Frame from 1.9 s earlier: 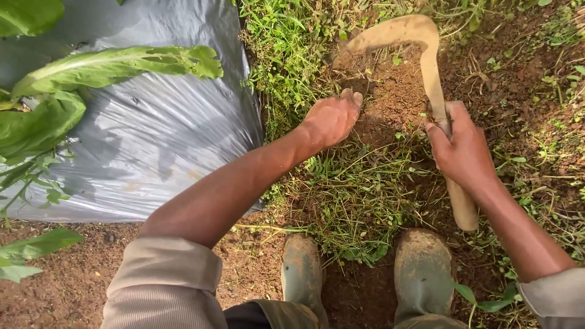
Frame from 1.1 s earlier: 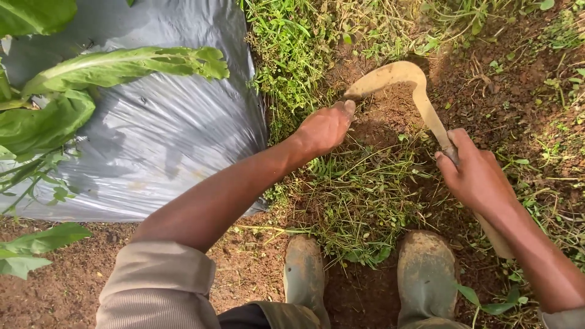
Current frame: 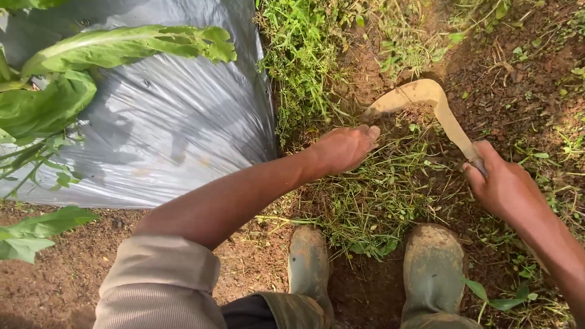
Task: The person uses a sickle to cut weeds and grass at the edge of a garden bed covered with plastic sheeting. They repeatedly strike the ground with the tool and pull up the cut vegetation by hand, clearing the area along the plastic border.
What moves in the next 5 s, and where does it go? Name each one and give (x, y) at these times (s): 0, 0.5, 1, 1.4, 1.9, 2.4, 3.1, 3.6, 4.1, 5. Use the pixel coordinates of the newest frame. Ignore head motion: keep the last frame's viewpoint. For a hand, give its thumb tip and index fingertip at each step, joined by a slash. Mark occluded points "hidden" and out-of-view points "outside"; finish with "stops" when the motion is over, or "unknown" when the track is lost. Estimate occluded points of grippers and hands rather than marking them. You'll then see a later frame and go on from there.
curved sickle with wooden handle: (460, 139) (538, 106) (469, 154) (479, 142) (460, 121) (467, 139) (463, 176) (515, 86) (489, 80) (445, 71)
bunch of cut green weeds: (367, 196) (367, 196) (367, 196) (374, 198) (376, 197) (376, 198) (373, 200) (356, 206) (369, 188) (369, 188)
left hand: (378, 134)/(366, 137) (348, 140)/(346, 139) (413, 161)/(419, 116) (387, 168)/(376, 140) (390, 155)/(378, 131) (389, 157)/(390, 129) (377, 168)/(382, 143) (378, 172)/(374, 148) (365, 191)/(366, 155) (359, 96)/(346, 62)
right hand: (467, 169)/(468, 155) (515, 135)/(526, 135) (467, 183)/(467, 177) (481, 171)/(485, 171) (457, 145)/(460, 144) (464, 170)/(467, 167) (465, 210)/(470, 191) (541, 152)/(543, 152) unknown

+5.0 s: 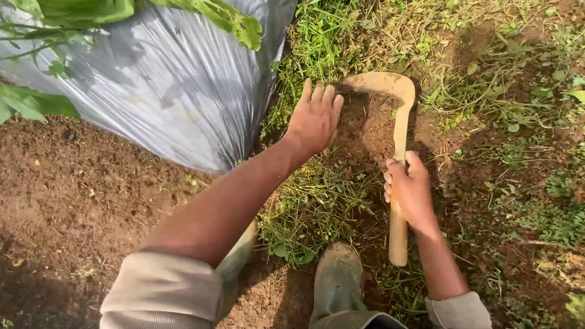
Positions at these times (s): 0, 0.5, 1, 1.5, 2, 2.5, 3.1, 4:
curved sickle with wooden handle: (399, 142) (389, 137) (385, 118) (376, 114) (381, 111) (383, 110) (377, 120) (400, 105)
bunch of cut green weeds: (313, 206) (313, 206) (313, 206) (313, 206) (313, 206) (313, 206) (313, 206) (324, 203)
left hand: (334, 128)/(337, 99) (310, 107)/(291, 85) (316, 103)/(299, 102) (318, 111)/(307, 113) (314, 111)/(307, 108) (309, 114)/(304, 104) (312, 113)/(309, 107) (358, 159)/(347, 163)
right hand: (393, 167)/(387, 162) (381, 166)/(380, 164) (381, 151)/(382, 147) (370, 148)/(373, 143) (376, 145)/(380, 142) (381, 138)/(387, 134) (382, 146)/(387, 142) (397, 136)/(404, 124)

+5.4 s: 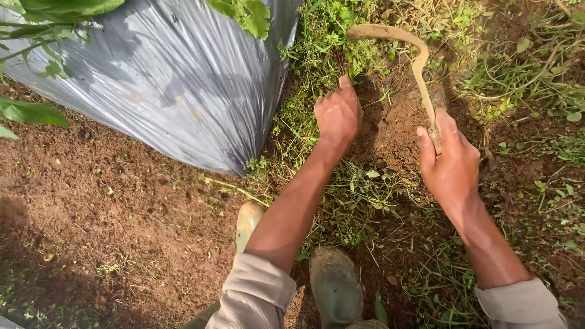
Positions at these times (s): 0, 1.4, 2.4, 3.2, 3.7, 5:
curved sickle with wooden handle: (427, 101) (414, 114) (407, 120) (427, 116) (412, 118) (397, 116)
left hand: (350, 83)/(357, 114) (337, 95)/(344, 127) (328, 132)/(330, 119) (331, 95)/(330, 122) (333, 91)/(319, 105) (322, 103)/(327, 120)
right hand: (423, 133)/(434, 112) (407, 149)/(409, 139) (402, 153)/(404, 142) (417, 142)/(417, 138) (406, 146)/(408, 144) (397, 151)/(396, 143)

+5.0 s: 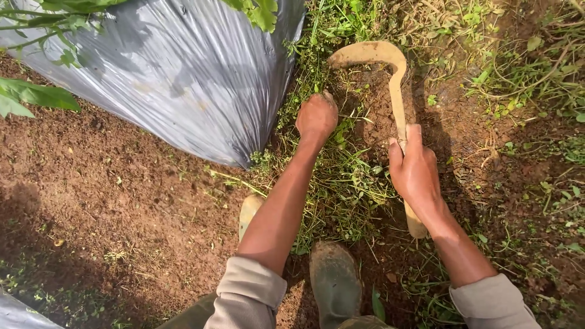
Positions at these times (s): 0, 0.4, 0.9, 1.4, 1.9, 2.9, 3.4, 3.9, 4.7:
curved sickle with wooden handle: (399, 111) (390, 112) (407, 103) (429, 98) (399, 148) (487, 115) (466, 126) (463, 132) (409, 133)
bunch of cut green weeds: (340, 190) (340, 190) (352, 188) (339, 193) (336, 196) (342, 190) (342, 190) (335, 190) (332, 191)
left hand: (325, 98)/(330, 116) (326, 100)/(331, 117) (354, 130)/(354, 140) (322, 154)/(313, 155) (341, 150)/(331, 120) (360, 116)/(359, 97) (360, 107)/(354, 114) (341, 122)/(335, 128) (340, 129)/(315, 111)
right hand: (398, 147)/(397, 139) (394, 150)/(394, 142) (403, 139)/(403, 136) (414, 133)/(413, 129) (405, 172)/(406, 161) (470, 141)/(474, 145) (459, 150)/(464, 146) (459, 155)/(457, 148) (407, 162)/(401, 156)

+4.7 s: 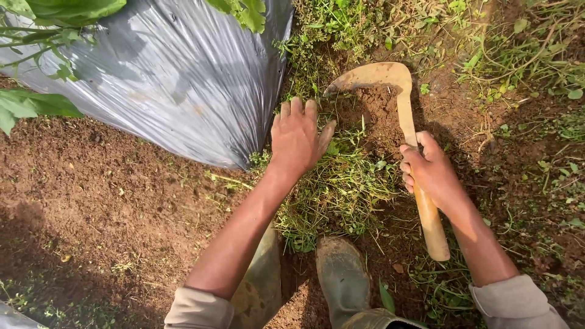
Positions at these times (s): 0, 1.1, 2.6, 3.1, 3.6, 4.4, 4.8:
curved sickle with wooden handle: (406, 123) (448, 107) (448, 110) (446, 113) (447, 114) (383, 102) (386, 104)
left hand: (337, 124)/(311, 109) (298, 58)/(296, 61) (313, 94)/(326, 64) (313, 101)/(324, 85) (306, 92)/(310, 94) (310, 97)/(317, 98) (314, 98)/(320, 99)
right hand: (407, 152)/(400, 147) (441, 140)/(440, 138) (440, 141)/(440, 138) (440, 142)/(438, 134) (440, 143)/(438, 136) (387, 131)/(387, 128) (391, 138)/(389, 131)

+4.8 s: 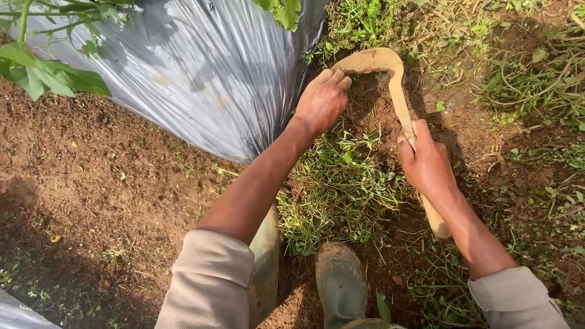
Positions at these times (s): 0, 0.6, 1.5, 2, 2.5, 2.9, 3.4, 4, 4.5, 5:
curved sickle with wooden handle: (403, 114) (418, 103) (431, 113) (436, 128) (434, 129) (434, 129) (432, 131) (401, 141) (435, 109) (421, 141)
left hand: (332, 102)/(337, 103) (333, 104)/(338, 102) (347, 134)/(341, 108) (335, 83)/(336, 74) (326, 81)/(333, 65) (325, 77)/(318, 87) (332, 118)/(325, 117) (328, 161)/(324, 164) (348, 162)/(343, 148) (346, 163)/(339, 137)
right hand: (405, 149)/(403, 141) (406, 138)/(410, 134) (418, 145)/(422, 142) (423, 154)/(426, 151) (422, 155)/(424, 152) (422, 156)/(425, 153) (422, 158)/(423, 151) (405, 161)/(404, 154) (421, 138)/(426, 136) (423, 162)/(426, 158)

